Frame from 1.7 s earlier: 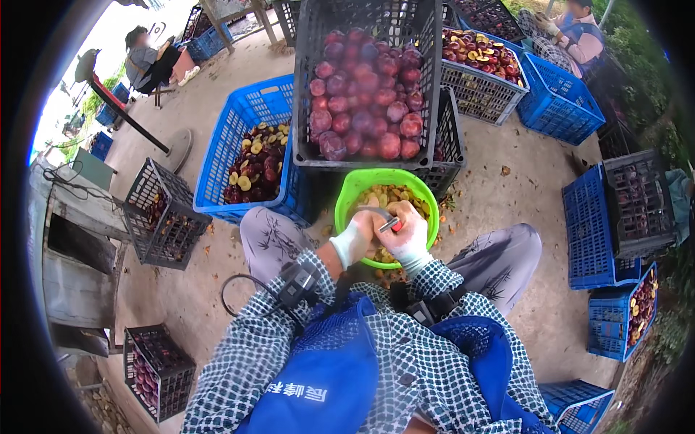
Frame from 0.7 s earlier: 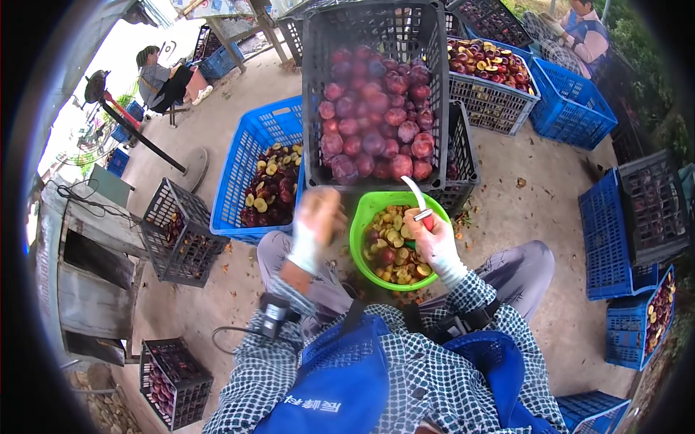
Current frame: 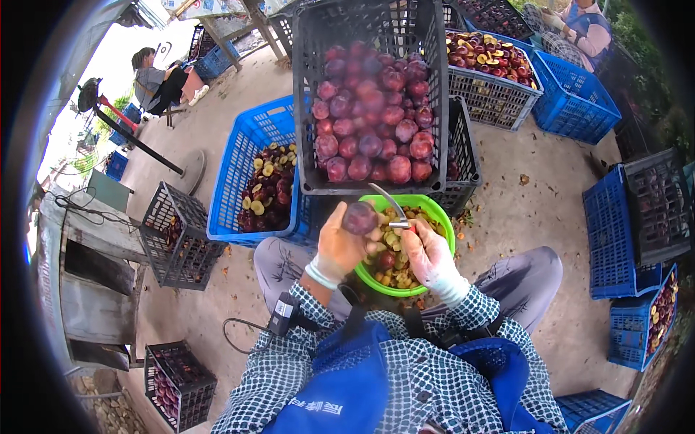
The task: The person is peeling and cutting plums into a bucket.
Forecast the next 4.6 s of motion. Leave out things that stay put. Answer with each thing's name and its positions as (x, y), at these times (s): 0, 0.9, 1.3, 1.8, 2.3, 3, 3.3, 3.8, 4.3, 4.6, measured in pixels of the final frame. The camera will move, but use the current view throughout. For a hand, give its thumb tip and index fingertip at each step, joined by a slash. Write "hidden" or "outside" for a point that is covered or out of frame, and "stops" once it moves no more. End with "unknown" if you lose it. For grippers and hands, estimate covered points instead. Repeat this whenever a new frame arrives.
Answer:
curved knife with red handle: (400, 219) (402, 231) (401, 239) (397, 243) (400, 246) (399, 237) (410, 225) (438, 206) (415, 213) (443, 201)
dark purple plum: (361, 218) (390, 237) (379, 224) (385, 230) (392, 228) (384, 225) (398, 239) (407, 239) (405, 232) (400, 236)
left hand: (341, 202)/(373, 201) (379, 228)/(400, 223) (380, 232)/(384, 205) (383, 235)/(386, 213) (390, 234)/(394, 210) (386, 234)/(378, 216) (382, 232)/(395, 232) (376, 224)/(406, 242) (401, 237)/(407, 227) (394, 247)/(380, 234)
right hand: (403, 234)/(396, 228) (398, 247)/(401, 247) (400, 255)/(404, 248) (390, 258)/(399, 250) (395, 255)/(404, 241) (396, 253)/(399, 251) (388, 254)/(404, 227) (441, 220)/(421, 221) (421, 222)/(406, 228) (429, 210)/(429, 211)

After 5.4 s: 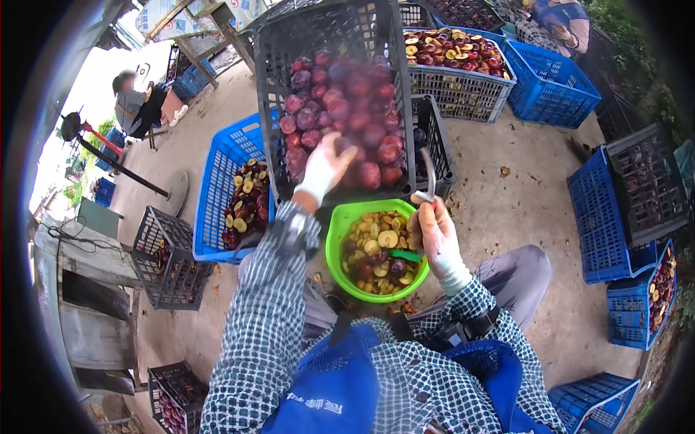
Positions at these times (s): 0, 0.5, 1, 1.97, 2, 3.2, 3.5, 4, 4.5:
curved knife with red handle: (428, 194) (381, 232) (385, 229) (377, 238) (376, 237) (370, 231) (391, 217) (351, 273) (398, 207)
dusky purple plum: (344, 146) (363, 236) (371, 235) (366, 224) (366, 224) (362, 226) (365, 236) (367, 283) (374, 243)
left hand: (350, 154)/(344, 140) (344, 220)/(372, 214) (360, 226)/(374, 214) (347, 215)/(373, 208) (347, 214)/(376, 211) (374, 235)/(357, 210) (352, 227)/(367, 219) (373, 248)/(384, 263) (348, 227)/(372, 249)
right hand: (422, 207)/(412, 201) (381, 246)/(384, 242) (379, 251)/(384, 253) (376, 253)/(384, 241) (375, 253)/(384, 240) (371, 252)/(371, 254) (373, 242)/(393, 224) (359, 287)/(362, 257) (418, 216)/(387, 225)

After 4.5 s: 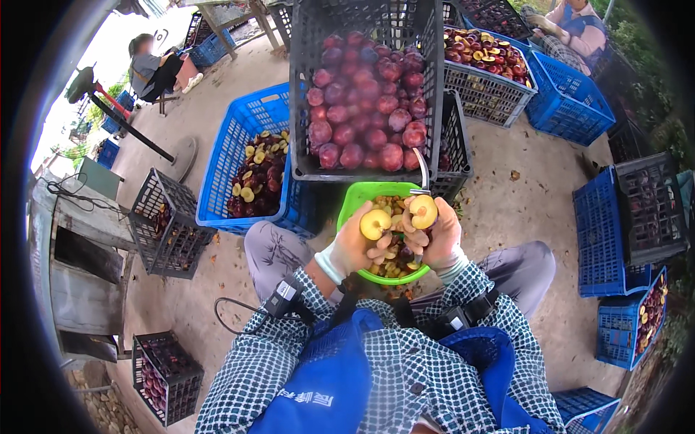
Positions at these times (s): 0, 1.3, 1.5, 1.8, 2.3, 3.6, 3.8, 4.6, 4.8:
curved knife with red handle: (422, 188) (393, 222) (375, 238) (405, 202) (412, 192) (391, 220) stops
dusky purple plum: (399, 218) (361, 219) (369, 241) (262, 175) hidden hidden hidden hidden hidden
large red plum: (329, 155) (329, 155) (329, 155) (329, 155) (330, 152) (379, 219) (382, 218) (367, 201) (372, 204)
left hand: (369, 202)/(391, 226) (353, 191)/(379, 227) (367, 207)/(386, 240) (280, 163)/(273, 165) (339, 148)/(323, 154) (360, 203)/(387, 210) (364, 208)/(387, 211) (366, 209)/(361, 184) (372, 211)/(368, 187)
right hand: (441, 199)/(410, 204) (386, 231)/(382, 215) (382, 241)/(382, 233) (396, 221)/(405, 206) (406, 205)/(403, 203) (389, 232)/(395, 226) (388, 232)/(397, 226) (386, 237)/(392, 230) (385, 235)/(393, 232)

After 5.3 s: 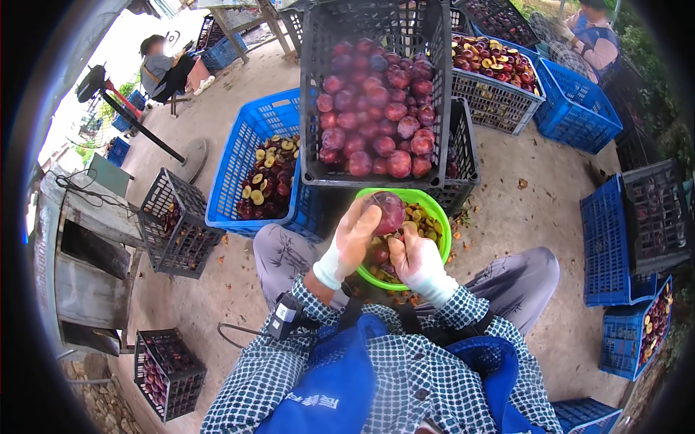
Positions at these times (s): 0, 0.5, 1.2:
curved knife with red handle: (397, 232) (400, 229) (406, 217)
large red plum: (386, 213) (386, 205) (393, 196)
left hand: (365, 202)/(385, 195) (371, 204)/(389, 186) (392, 209)/(386, 178)

